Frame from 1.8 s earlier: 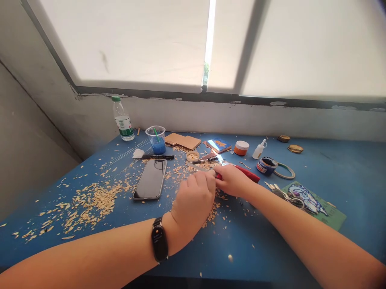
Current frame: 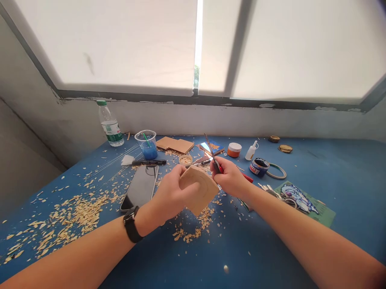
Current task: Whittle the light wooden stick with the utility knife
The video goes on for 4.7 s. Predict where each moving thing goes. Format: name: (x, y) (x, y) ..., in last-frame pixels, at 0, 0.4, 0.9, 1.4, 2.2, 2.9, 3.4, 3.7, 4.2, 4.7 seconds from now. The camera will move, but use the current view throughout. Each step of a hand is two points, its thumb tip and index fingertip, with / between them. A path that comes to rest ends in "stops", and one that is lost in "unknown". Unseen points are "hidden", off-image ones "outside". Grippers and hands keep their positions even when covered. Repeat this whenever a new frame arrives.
light wooden block: (199, 189) (201, 190) (204, 196) (202, 200) (200, 200) (201, 201) (201, 202) (202, 202) (200, 187) (188, 176)
red utility knife with long extended blade: (216, 164) (214, 166) (211, 171) (210, 171) (208, 175) (207, 175) (206, 176) (206, 176) (217, 162) (201, 165)
left hand: (199, 184)/(191, 180) (201, 185)/(194, 177) (207, 188)/(204, 177) (208, 190)/(206, 180) (205, 194)/(204, 183) (207, 196)/(205, 183) (207, 196)/(204, 182) (208, 197)/(202, 186) (204, 180)/(201, 173) (196, 169)/(191, 168)
right hand: (205, 172)/(209, 172) (203, 182)/(214, 178) (201, 186)/(208, 180) (202, 188)/(208, 180) (203, 193)/(205, 183) (203, 195)/(205, 185) (203, 193)/(205, 186) (202, 192)/(205, 185) (214, 172)/(216, 169) (202, 177)/(199, 169)

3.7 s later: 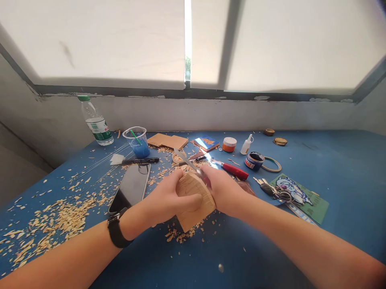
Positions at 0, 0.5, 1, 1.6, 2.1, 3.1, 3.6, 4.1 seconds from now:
light wooden block: (195, 201) (192, 186) (180, 175) (185, 174) (188, 173) (187, 175) (188, 173) (184, 181)
red utility knife with long extended blade: (200, 173) (210, 159) (193, 163) (191, 178) (190, 183) (190, 179) stops
left hand: (201, 196)/(195, 184) (196, 178)/(193, 171) (188, 166)/(183, 166) (197, 187)/(194, 161) (201, 192)/(197, 162) (205, 186)/(199, 166) (205, 186)/(195, 163) (201, 180)/(192, 162)
right hand: (196, 190)/(199, 183) (208, 169)/(209, 166) (194, 175)/(192, 166) (191, 188)/(201, 189) (196, 193)/(198, 190) (193, 194)/(194, 184) (198, 191)/(194, 182) (188, 192)/(193, 185)

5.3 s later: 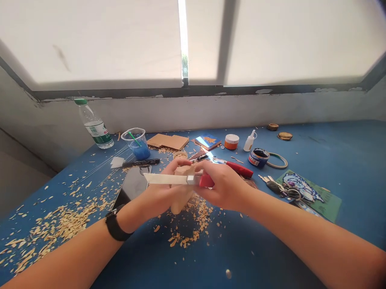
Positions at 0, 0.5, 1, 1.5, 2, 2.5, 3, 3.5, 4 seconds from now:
light wooden block: (182, 189) (180, 194) (182, 179) (183, 174) (183, 176) (178, 170) (180, 171) (181, 174) (179, 180)
red utility knife with long extended blade: (192, 181) (194, 177) (191, 180) (188, 181) (188, 184) (185, 177) (187, 178) (186, 179) (188, 175)
left hand: (195, 183)/(193, 165) (193, 187)/(197, 167) (200, 190)/(197, 166) (199, 186)/(197, 165) (200, 186)/(197, 168) (198, 180)/(196, 170) (202, 186)/(196, 172) (201, 182)/(194, 169) (201, 178)/(189, 166)
right hand: (195, 186)/(193, 175) (196, 185)/(195, 183) (195, 189)/(195, 182) (180, 208)/(195, 180) (181, 209)/(198, 183) (179, 193)/(192, 179) (187, 191)/(192, 177) (197, 184)/(195, 178) (193, 182)/(195, 179)

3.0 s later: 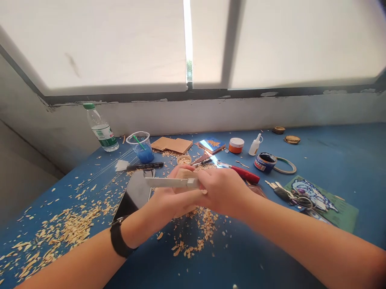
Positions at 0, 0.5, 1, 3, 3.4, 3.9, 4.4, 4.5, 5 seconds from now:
light wooden block: (185, 177) (186, 179) (184, 186) (179, 212) (179, 213) (177, 212) (178, 217) stops
red utility knife with long extended blade: (192, 183) (191, 184) (193, 180) (192, 201) stops
left hand: (208, 193)/(201, 178) (207, 188)/(200, 175) (207, 184)/(194, 171) (199, 205)/(195, 195) (198, 205)/(197, 192) (198, 208)/(198, 191) (192, 200)/(189, 200) (195, 203)/(192, 198) (194, 200)/(195, 198)
right hand: (192, 197)/(197, 182) (202, 189)/(200, 183) (199, 187)/(200, 184) (189, 210)/(188, 191) (190, 207)/(196, 202) (183, 212)/(192, 198) (181, 209)/(190, 191) (184, 211)/(192, 198) (195, 208)/(201, 205)

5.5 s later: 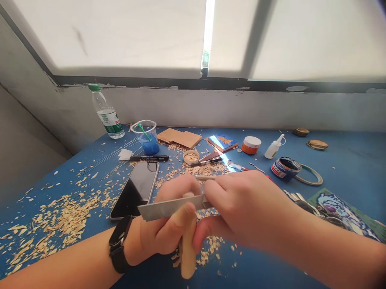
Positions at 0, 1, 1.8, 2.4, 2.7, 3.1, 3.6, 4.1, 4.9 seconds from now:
light wooden block: (188, 239) hidden (187, 239) (186, 233) (184, 233) (185, 232) (184, 235) (184, 236) (185, 228)
red utility knife with long extended blade: (205, 201) (208, 194) (207, 200) (205, 204) (206, 201) (205, 206) (204, 216) (209, 196) (205, 208)
right hand: (192, 227)/(216, 204) (191, 236)/(220, 203) (194, 232)/(222, 208) (201, 218)/(219, 212) (191, 236)/(223, 212) (207, 218)/(222, 214) (196, 229)/(220, 225) (187, 254)/(222, 207) (193, 231)/(221, 217)

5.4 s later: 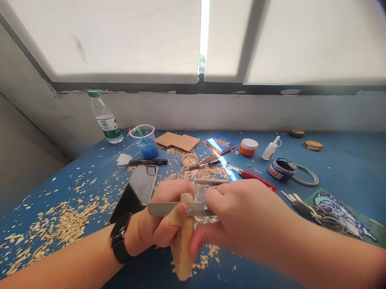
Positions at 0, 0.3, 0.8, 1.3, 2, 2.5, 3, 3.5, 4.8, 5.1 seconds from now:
light wooden block: (183, 238) (184, 236) (185, 233) (182, 232) (181, 237) (185, 235) (185, 236) (182, 234) hidden (181, 228)
red utility knife with long extended blade: (206, 209) (205, 220) (206, 212) (205, 207) (208, 200) (207, 215) (207, 221) (208, 204) (210, 195) (205, 201)
left hand: (193, 203)/(190, 210) (195, 223)/(193, 211) (193, 209)/(192, 208) (189, 203)/(190, 209) (182, 196)/(190, 207) (193, 212)/(189, 211) (192, 220)/(189, 211) (185, 196)/(189, 207) unknown
right hand: (194, 231)/(219, 216) (197, 239)/(216, 226) (204, 223)/(223, 221) (186, 237)/(216, 215) (186, 243)/(220, 211) (197, 231)/(219, 223) (199, 237)/(221, 233) (188, 236)/(222, 213) (193, 214)/(223, 201) (203, 213)/(212, 210)

